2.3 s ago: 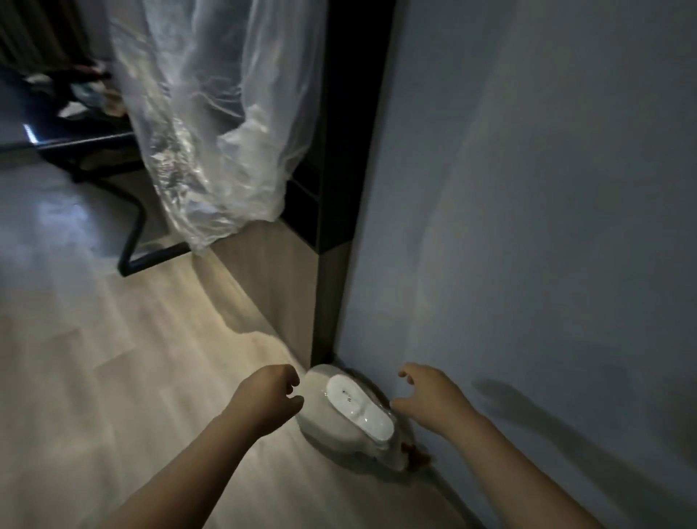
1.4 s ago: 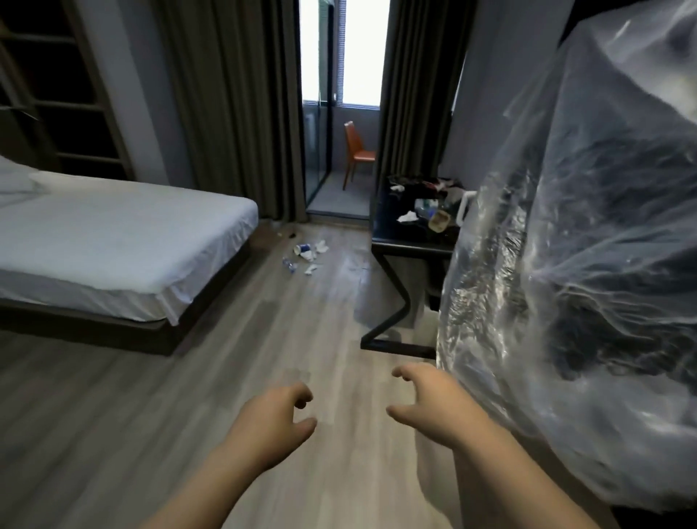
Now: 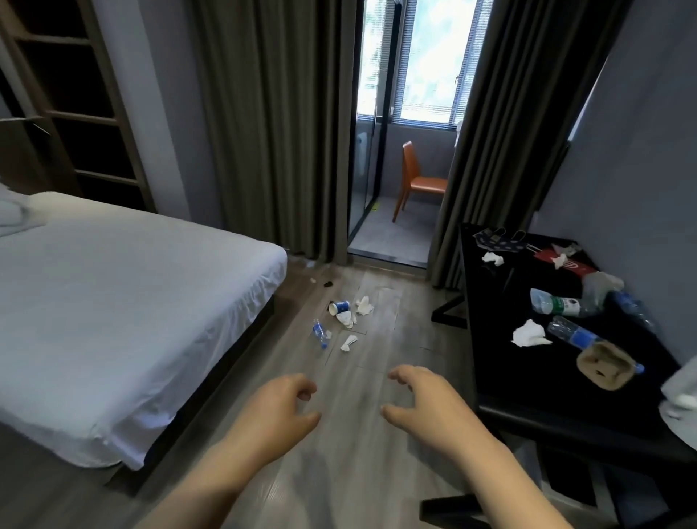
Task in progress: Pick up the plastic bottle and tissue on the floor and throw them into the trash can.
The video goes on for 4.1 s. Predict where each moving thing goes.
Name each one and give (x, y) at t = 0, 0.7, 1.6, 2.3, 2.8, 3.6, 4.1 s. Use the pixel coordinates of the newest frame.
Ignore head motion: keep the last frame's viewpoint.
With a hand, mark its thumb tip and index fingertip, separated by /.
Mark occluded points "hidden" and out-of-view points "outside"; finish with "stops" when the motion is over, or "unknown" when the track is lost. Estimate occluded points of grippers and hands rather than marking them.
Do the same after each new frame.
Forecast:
left hand: (320, 407)/(320, 383) (322, 269)/(321, 263) (327, 226)/(327, 226) (331, 236)/(331, 237) (330, 292)/(325, 291) (327, 330)/(323, 324) (319, 332)/(320, 324)
right hand: (381, 404)/(385, 370) (348, 276)/(351, 266) (351, 229)/(353, 226) (356, 238)/(360, 237) (349, 295)/(352, 292) (348, 337)/(344, 331) (348, 339)/(344, 335)

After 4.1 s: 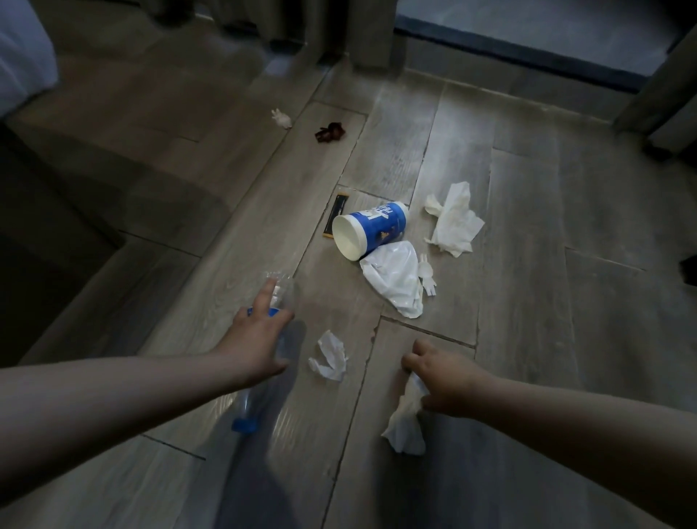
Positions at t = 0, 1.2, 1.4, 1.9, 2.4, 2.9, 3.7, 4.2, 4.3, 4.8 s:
clear plastic bottle with blue label: (262, 347) (266, 340) (268, 339) (278, 324) (279, 322) (278, 323) (279, 322) (279, 323) (279, 324) (280, 332)
twisted white tissue: (407, 417) (334, 352) (358, 353) hidden hidden hidden hidden hidden hidden hidden
small white tissue scrap: (329, 357) (318, 365) (340, 371) hidden hidden hidden hidden hidden hidden hidden
crumpled white tissue wad: (394, 277) (394, 277) (394, 277) (397, 279) (387, 274) (401, 288) (393, 298) (385, 294) (385, 294) (405, 291)
blue and white paper cup: (370, 230) (370, 230) (370, 230) (370, 230) (370, 230) (372, 232) (383, 245) stops
left hand: (292, 359)/(296, 313) (292, 348)/(292, 275) (292, 347)/(295, 274) (302, 333)/(308, 264) (303, 332)/(311, 264) (304, 333)/(310, 265) (304, 333)/(310, 263) (303, 334)/(310, 263) (303, 332)/(310, 263) (304, 342)/(312, 267)
right hand: (418, 392)/(398, 360) (334, 357)/(341, 331) (362, 348)/(365, 338) (405, 286)/(435, 246) (379, 297)/(404, 253) (390, 305)/(410, 261) (392, 318)/(404, 270) (376, 318)/(397, 279) (378, 316)/(396, 282) (391, 310)/(412, 276)

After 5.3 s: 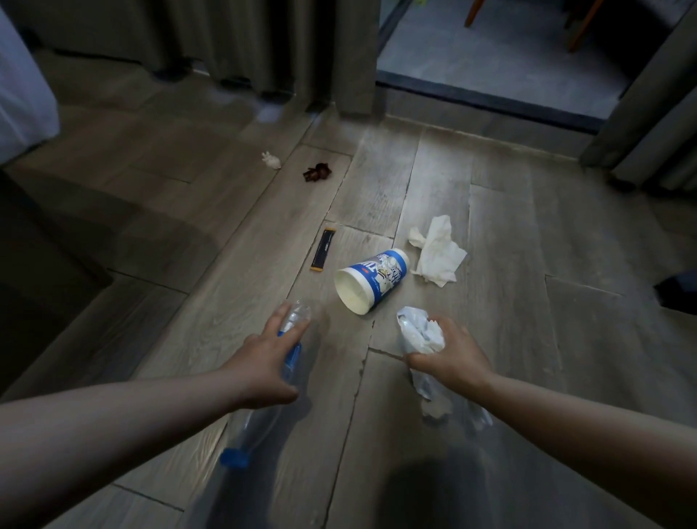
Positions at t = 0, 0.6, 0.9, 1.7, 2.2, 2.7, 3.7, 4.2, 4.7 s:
clear plastic bottle with blue label: (272, 376) (280, 375) (289, 370) outside hidden hidden hidden hidden hidden
crumpled white tissue wad: (420, 336) (408, 354) (417, 345) outside hidden hidden hidden hidden hidden
left hand: (297, 389)/(310, 308) (305, 389)/(315, 312) (315, 383)/(323, 302) outside unknown
right hand: (406, 356)/(424, 322) (401, 382)/(410, 343) (408, 372)/(415, 338) outside unknown

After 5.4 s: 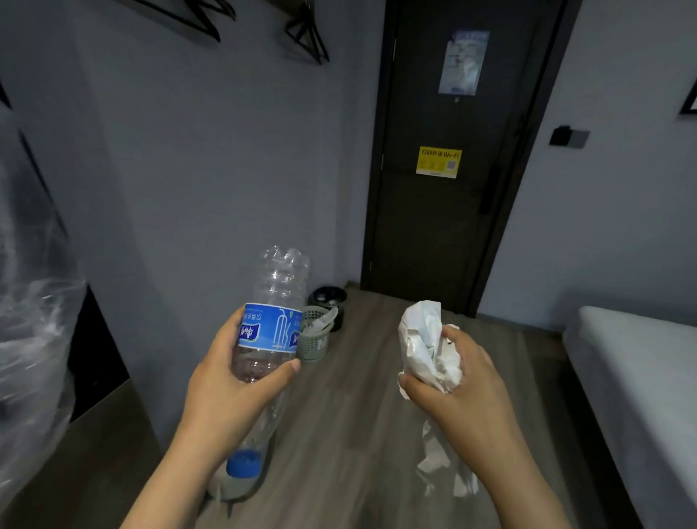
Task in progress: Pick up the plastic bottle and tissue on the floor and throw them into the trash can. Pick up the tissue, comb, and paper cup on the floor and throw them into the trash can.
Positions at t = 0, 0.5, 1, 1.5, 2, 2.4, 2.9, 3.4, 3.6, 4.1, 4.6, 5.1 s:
clear plastic bottle with blue label: (266, 354) (286, 282) (290, 261) (286, 264) (287, 294) (286, 316) (301, 312) (330, 295) (332, 292) (332, 292) (332, 292) hidden
crumpled white tissue wad: (429, 349) (375, 253) (352, 228) (334, 232) (321, 264) (311, 292) (316, 294) (316, 294) (316, 294) (316, 294) (316, 294) hidden
left hand: (295, 367)/(257, 308) (306, 253)/(287, 224) (312, 227)/(300, 207) (302, 227)/(292, 215) (301, 250)/(289, 246) (302, 273)/(289, 270) (314, 273)/(303, 271) (333, 263)/(325, 262) (333, 261)/(329, 260) (335, 235)/(330, 238) (305, 206)/(298, 204) (273, 198)/(257, 192)
right hand: (403, 375)/(434, 322) (358, 261)/(371, 237) (344, 229)/(350, 217) (326, 229)/(332, 223) (315, 257)/(321, 258) (305, 281)/(313, 282) (330, 278)/(331, 279) (353, 273)/(354, 273) (353, 268)/(355, 268) (348, 242)/(347, 241) (318, 205)/(311, 201) (280, 189)/(265, 183)

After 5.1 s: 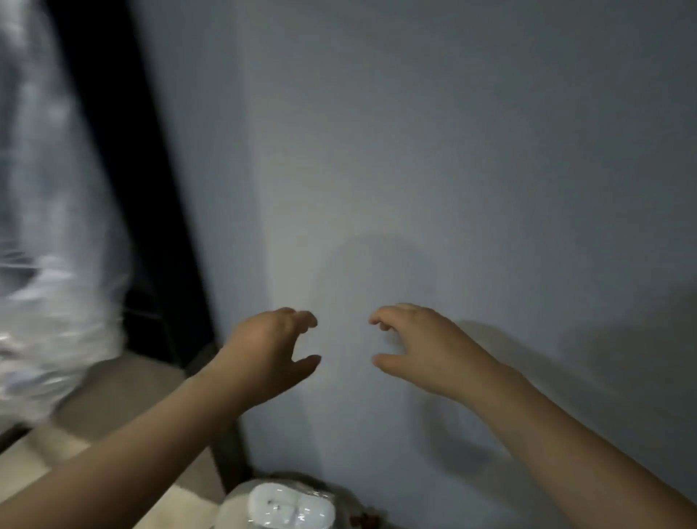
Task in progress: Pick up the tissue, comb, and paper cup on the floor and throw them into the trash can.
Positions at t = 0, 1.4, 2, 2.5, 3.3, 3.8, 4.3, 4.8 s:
right hand: (370, 352)/(364, 315) outside outside outside outside outside outside outside

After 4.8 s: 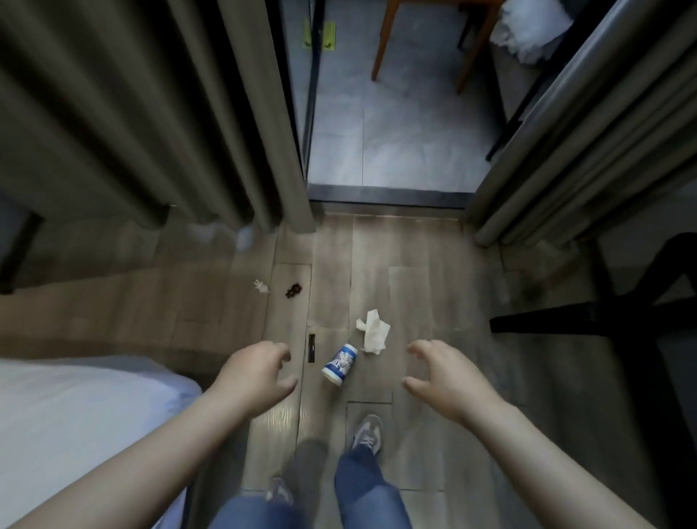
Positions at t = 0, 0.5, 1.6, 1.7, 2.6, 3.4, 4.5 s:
flat off-white tissue: (375, 332) (375, 332) (355, 324) (348, 321) (339, 331) (307, 311) (285, 310)
slim black packet with orange ends: (311, 348) (311, 348) (311, 349) (310, 348) (334, 316) (301, 300) (278, 296)
small dark brown toy figure: (293, 290) (293, 290) (293, 290) (293, 290) (293, 290) (293, 290) (270, 295)
left hand: (301, 371)/(292, 354) (320, 341)/(314, 336) (317, 346)/(310, 334) (315, 345)/(309, 332) (334, 328)/(331, 305) (301, 314)/(294, 300) (280, 312)/(268, 281)
right hand: (401, 376)/(405, 344) (371, 338)/(378, 326) (350, 331)/(356, 314) (345, 330)/(349, 311) (352, 325)/(354, 310) (339, 322)/(341, 307) (330, 326)/(328, 311)

